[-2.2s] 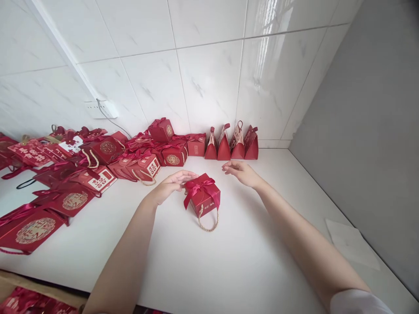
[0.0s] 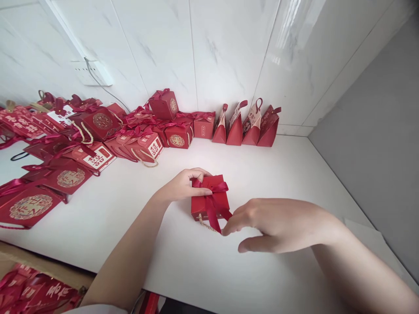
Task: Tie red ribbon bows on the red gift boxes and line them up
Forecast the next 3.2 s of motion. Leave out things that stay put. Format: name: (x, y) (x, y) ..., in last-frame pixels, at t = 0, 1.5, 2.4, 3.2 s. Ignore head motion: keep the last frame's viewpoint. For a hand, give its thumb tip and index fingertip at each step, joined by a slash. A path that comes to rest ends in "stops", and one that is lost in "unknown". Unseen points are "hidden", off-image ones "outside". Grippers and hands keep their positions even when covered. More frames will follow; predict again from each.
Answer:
left hand: (212, 192)/(193, 185) (213, 195)/(210, 195) (205, 187)/(199, 187) (199, 189)/(193, 190)
right hand: (243, 249)/(224, 242) (223, 193)/(230, 194) (226, 197)/(216, 200) (223, 185)/(229, 189)

